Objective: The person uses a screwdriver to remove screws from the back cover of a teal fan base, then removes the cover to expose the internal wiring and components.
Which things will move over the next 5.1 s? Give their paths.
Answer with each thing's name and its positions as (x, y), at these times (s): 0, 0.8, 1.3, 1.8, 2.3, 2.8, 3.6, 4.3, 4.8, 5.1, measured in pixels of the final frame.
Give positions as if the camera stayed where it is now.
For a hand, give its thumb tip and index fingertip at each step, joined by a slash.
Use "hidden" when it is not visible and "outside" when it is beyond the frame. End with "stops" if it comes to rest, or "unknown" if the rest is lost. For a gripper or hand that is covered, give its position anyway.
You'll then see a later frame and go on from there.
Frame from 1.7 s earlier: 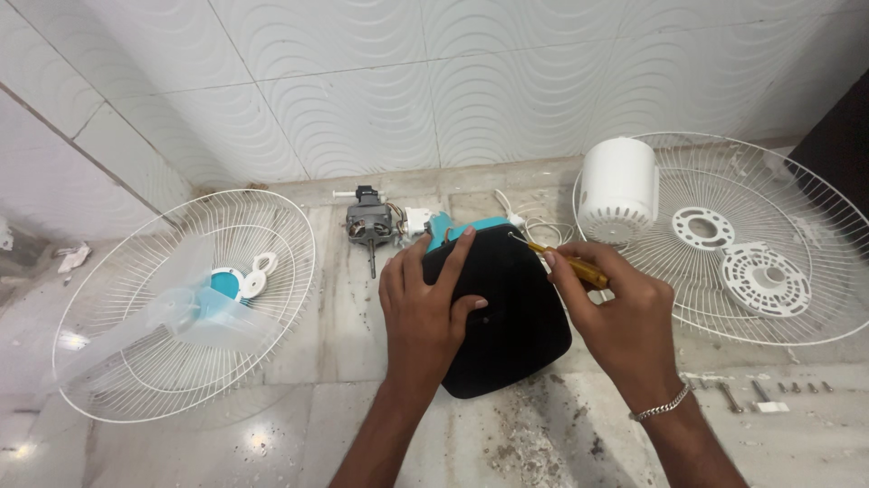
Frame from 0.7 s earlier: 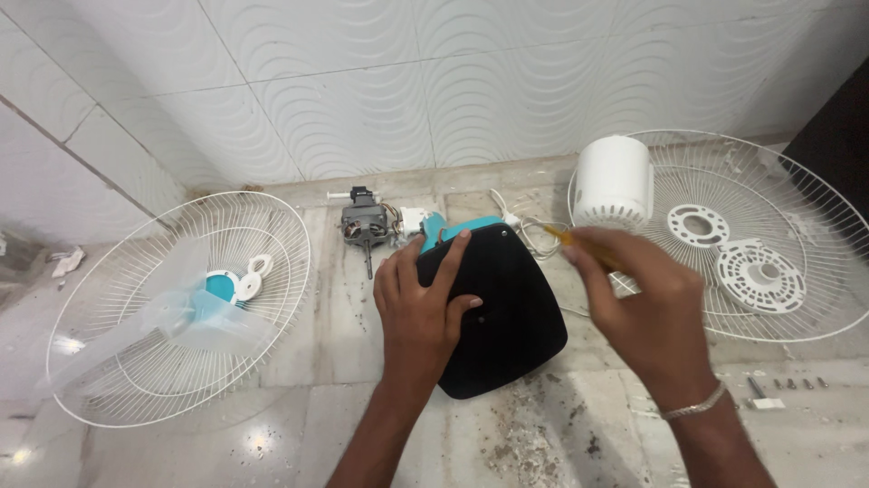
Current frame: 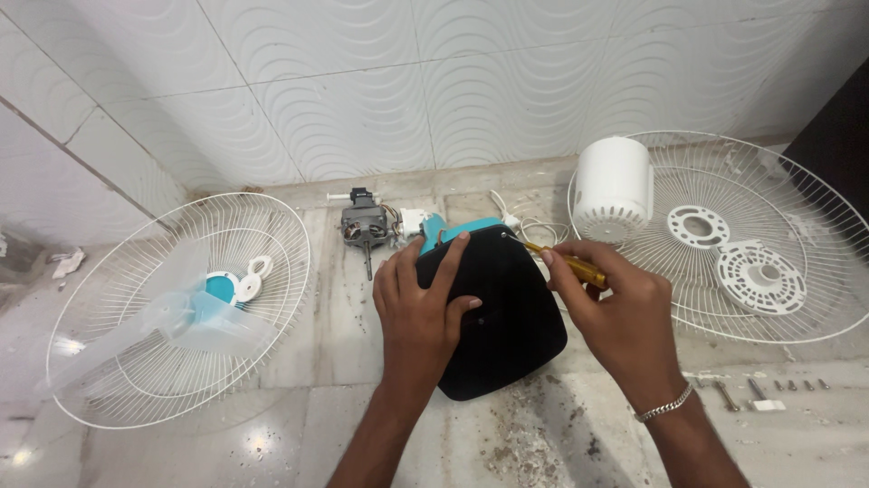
yellow-handled screwdriver: (561, 260) (563, 261) (556, 264) (558, 262) (550, 265) (537, 258) (559, 264) (528, 256) (566, 253) (564, 262)
right hand: (550, 263)/(556, 248) (551, 262)/(553, 245) (545, 264)/(548, 247) (549, 262)/(552, 248) (539, 271)/(545, 251) (560, 282)/(533, 260) (549, 263)/(552, 249) (549, 282)/(532, 259) (555, 264)/(555, 237) (551, 262)/(554, 248)

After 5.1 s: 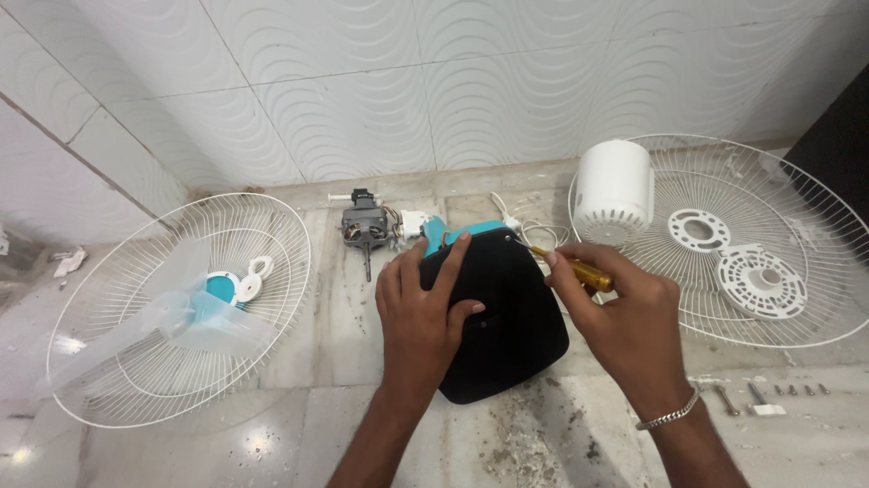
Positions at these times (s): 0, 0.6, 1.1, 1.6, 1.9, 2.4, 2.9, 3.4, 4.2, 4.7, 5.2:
yellow-handled screwdriver: (566, 264) (560, 266) (557, 267) (555, 266) (558, 263) (538, 258) (585, 248) (558, 264) (551, 268) (537, 256) (568, 257)
right hand: (554, 264)/(557, 250) (546, 270)/(549, 250) (544, 269)/(548, 251) (543, 270)/(547, 249) (552, 268)/(555, 249) (544, 273)/(542, 254) (574, 254)/(592, 232) (548, 265)/(557, 249) (538, 278)/(545, 259) (555, 278)/(548, 259) (558, 258)/(572, 245)

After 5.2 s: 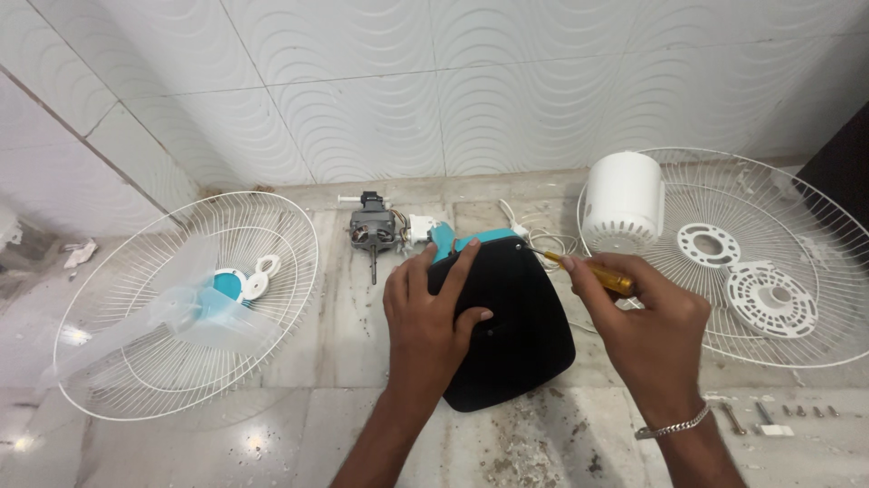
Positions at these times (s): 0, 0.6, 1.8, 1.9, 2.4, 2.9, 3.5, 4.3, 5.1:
yellow-handled screwdriver: (581, 267) (562, 278) (571, 276) (567, 276) (565, 270) (571, 274) (572, 275) (581, 273) (571, 281)
right hand: (571, 268)/(586, 255) (548, 289)/(560, 265) (558, 279)/(568, 264) (553, 282)/(566, 267) (563, 281)/(567, 258) (557, 279)/(568, 261) (553, 281)/(564, 260) (565, 279)/(578, 257) (557, 285)/(565, 268)

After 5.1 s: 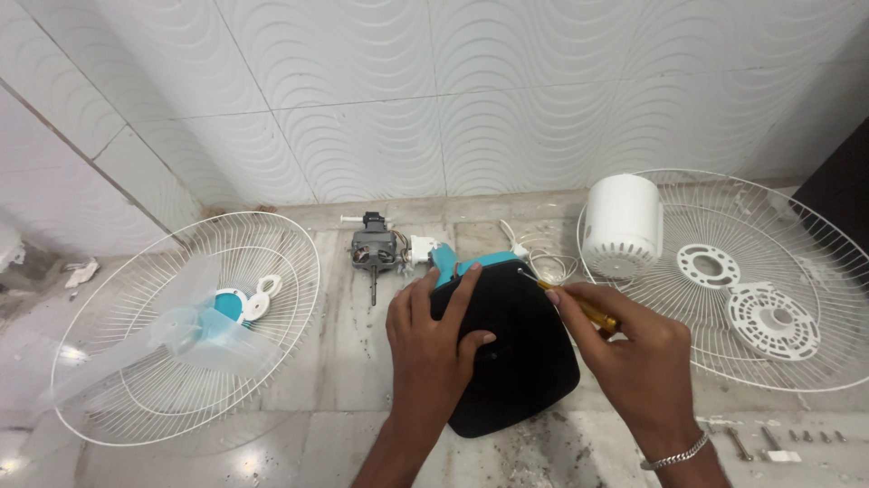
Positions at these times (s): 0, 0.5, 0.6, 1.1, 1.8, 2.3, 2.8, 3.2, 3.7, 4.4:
yellow-handled screwdriver: (570, 301) (545, 291) (543, 287) (574, 287) (566, 294) (567, 295) (557, 295) (546, 288) (572, 296) (564, 296)

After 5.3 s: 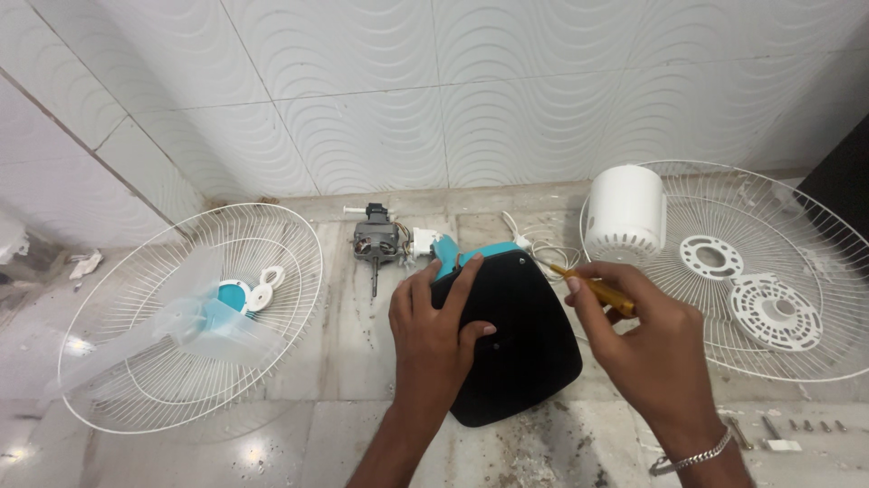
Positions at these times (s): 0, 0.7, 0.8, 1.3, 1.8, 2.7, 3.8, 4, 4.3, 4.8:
yellow-handled screwdriver: (588, 285) (574, 289) (574, 289) (573, 288) (553, 284) (576, 293) (566, 292) (546, 282) (580, 286) (577, 295)
right hand: (572, 288)/(576, 269) (563, 296)/(571, 277) (565, 294)/(570, 274) (563, 295)/(568, 277) (576, 307)/(559, 281) (563, 298)/(570, 279) (552, 304)/(559, 279) (561, 312)/(552, 288) (572, 303)/(568, 271) (564, 297)/(567, 280)

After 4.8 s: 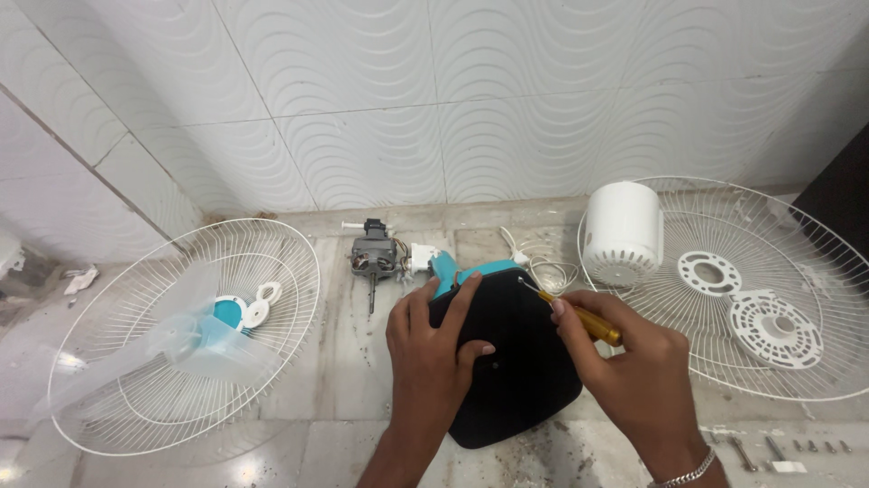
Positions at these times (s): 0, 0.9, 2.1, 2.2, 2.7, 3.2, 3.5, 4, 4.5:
yellow-handled screwdriver: (573, 312) (566, 310) (593, 302) (596, 306) (572, 305) (564, 303) (561, 304) (546, 309) (536, 292)
left hand: (491, 344)/(475, 278) (492, 346)/(474, 279) (484, 336)/(449, 271) stops
right hand: (560, 313)/(563, 296) (550, 321)/(555, 291) (584, 303)/(593, 294) (582, 303)/(591, 289) (565, 319)/(570, 292) (556, 316)/(565, 289) (555, 316)/(561, 292) (538, 323)/(546, 296) (578, 329)/(540, 300)

